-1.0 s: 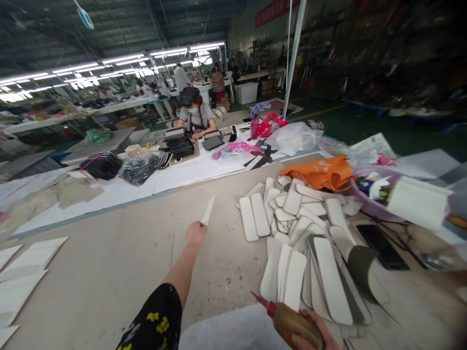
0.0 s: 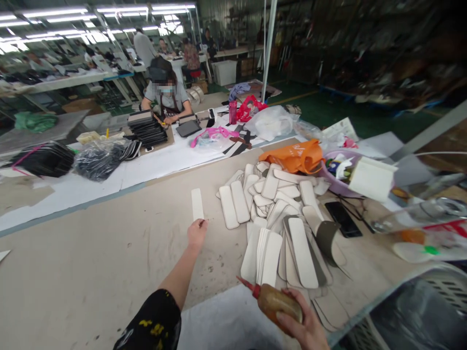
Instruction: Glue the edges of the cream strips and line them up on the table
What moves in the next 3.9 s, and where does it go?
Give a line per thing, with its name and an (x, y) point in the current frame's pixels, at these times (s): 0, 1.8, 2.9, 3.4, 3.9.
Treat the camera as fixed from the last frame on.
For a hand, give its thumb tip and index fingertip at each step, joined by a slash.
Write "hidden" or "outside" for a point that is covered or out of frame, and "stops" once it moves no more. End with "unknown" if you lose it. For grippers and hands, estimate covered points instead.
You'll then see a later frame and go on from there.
glue bottle with red nozzle: (276, 303) hidden (182, 308) (215, 287) (227, 285)
cream strip: hidden (196, 295) (193, 285) stops
left hand: (208, 222)/(208, 225) (176, 311)/(185, 299) (164, 324)/(171, 311) (164, 321)/(171, 311) (164, 321)/(171, 311)

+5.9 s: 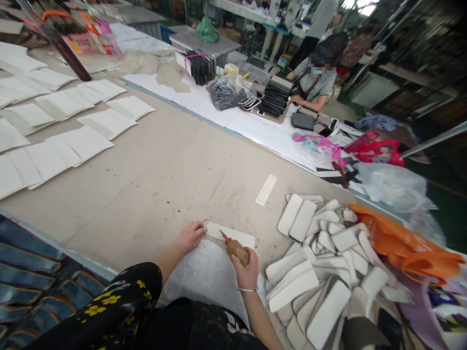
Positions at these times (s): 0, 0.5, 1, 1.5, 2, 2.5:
glue bottle with red nozzle: (236, 251) (259, 268) (261, 272) (267, 266) (248, 265) (227, 243)
right hand: (235, 256)/(245, 249) (257, 272)/(267, 267) (259, 275)/(269, 271) (266, 268)/(275, 267) (247, 267)/(256, 262) (225, 247)/(235, 240)

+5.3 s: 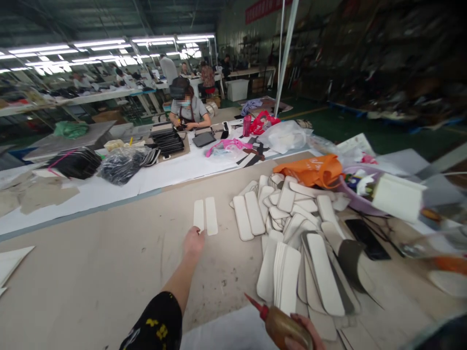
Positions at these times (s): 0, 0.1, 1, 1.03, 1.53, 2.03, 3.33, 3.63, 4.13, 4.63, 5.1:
glue bottle with red nozzle: hidden hidden outside outside outside (266, 341) (228, 316) (250, 305) (220, 327) (205, 340) (224, 334)
cream strip: hidden hidden (290, 274) (290, 273) (276, 297) (213, 308) (207, 311) stops
left hand: (204, 232)/(201, 233) (212, 236)/(211, 236) (285, 313)/(285, 313) (285, 312)/(286, 312) (252, 318)/(256, 322) (183, 324)/(189, 317) outside/(183, 342) stops

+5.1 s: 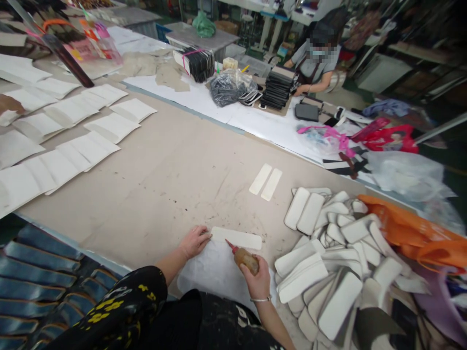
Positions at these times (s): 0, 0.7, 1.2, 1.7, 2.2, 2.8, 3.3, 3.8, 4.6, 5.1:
glue bottle with red nozzle: (245, 260) (265, 267) (268, 263) (275, 268) (283, 283) hidden hidden hidden outside outside
cream strip: (236, 238) (235, 237) (236, 238) (235, 237) (232, 235) (234, 163) (247, 161) (249, 167) stops
left hand: (208, 239)/(212, 237) (209, 239)/(211, 237) (209, 239)/(212, 237) (209, 239)/(211, 237) (211, 237)/(211, 241) (225, 154)/(222, 156) (248, 174)/(244, 171) (253, 188)/(249, 188) (287, 292)/(290, 289) (293, 292)/(290, 290)
right hand: (244, 265)/(253, 257) (263, 271)/(273, 265) (267, 267)/(276, 262) (275, 271)/(283, 268) (285, 288)/(292, 284) unknown

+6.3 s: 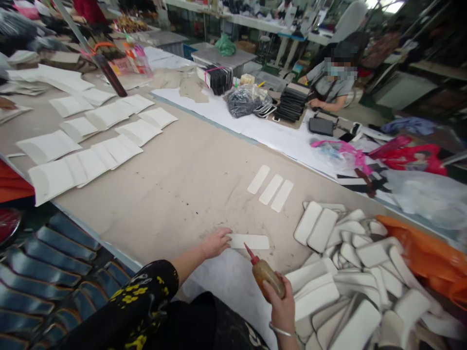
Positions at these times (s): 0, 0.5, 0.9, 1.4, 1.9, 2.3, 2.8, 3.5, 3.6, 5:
glue bottle with red nozzle: (266, 278) (242, 256) (248, 256) (282, 266) (253, 259) (242, 258) (266, 269) (260, 261) (267, 263) hidden
cream strip: (247, 241) (244, 241) (244, 242) (244, 240) (244, 241) (243, 241) (244, 241) (245, 240) (245, 240) (247, 149)
left hand: (227, 245)/(230, 242) (217, 246)/(220, 245) (216, 245)/(219, 245) (217, 245)/(219, 245) (217, 246)/(219, 245) (218, 246)/(219, 245) (218, 246)/(219, 245) (218, 245)/(219, 245) (218, 246)/(219, 245) (230, 151)/(228, 154)
right hand: (267, 282)/(275, 275) (241, 262)/(250, 252) (247, 260)/(255, 252) (279, 267)/(289, 264) (252, 263)/(261, 256) (241, 263)/(249, 255) (266, 271)/(275, 266) (260, 265)/(269, 259) (266, 267)/(276, 262) unknown

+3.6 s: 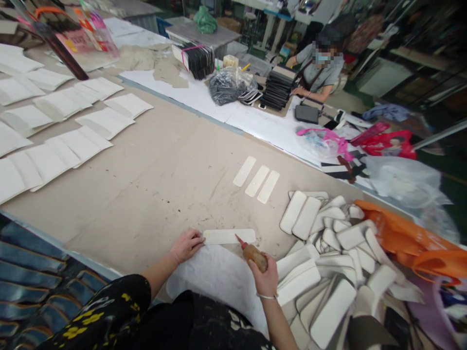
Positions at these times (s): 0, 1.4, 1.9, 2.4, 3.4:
glue bottle with red nozzle: (253, 256) hidden hidden (280, 288) outside
cream strip: (229, 236) (228, 138) (245, 153) (258, 166) (268, 185)
left hand: (203, 243)/(205, 242) (210, 142)/(208, 146) unknown

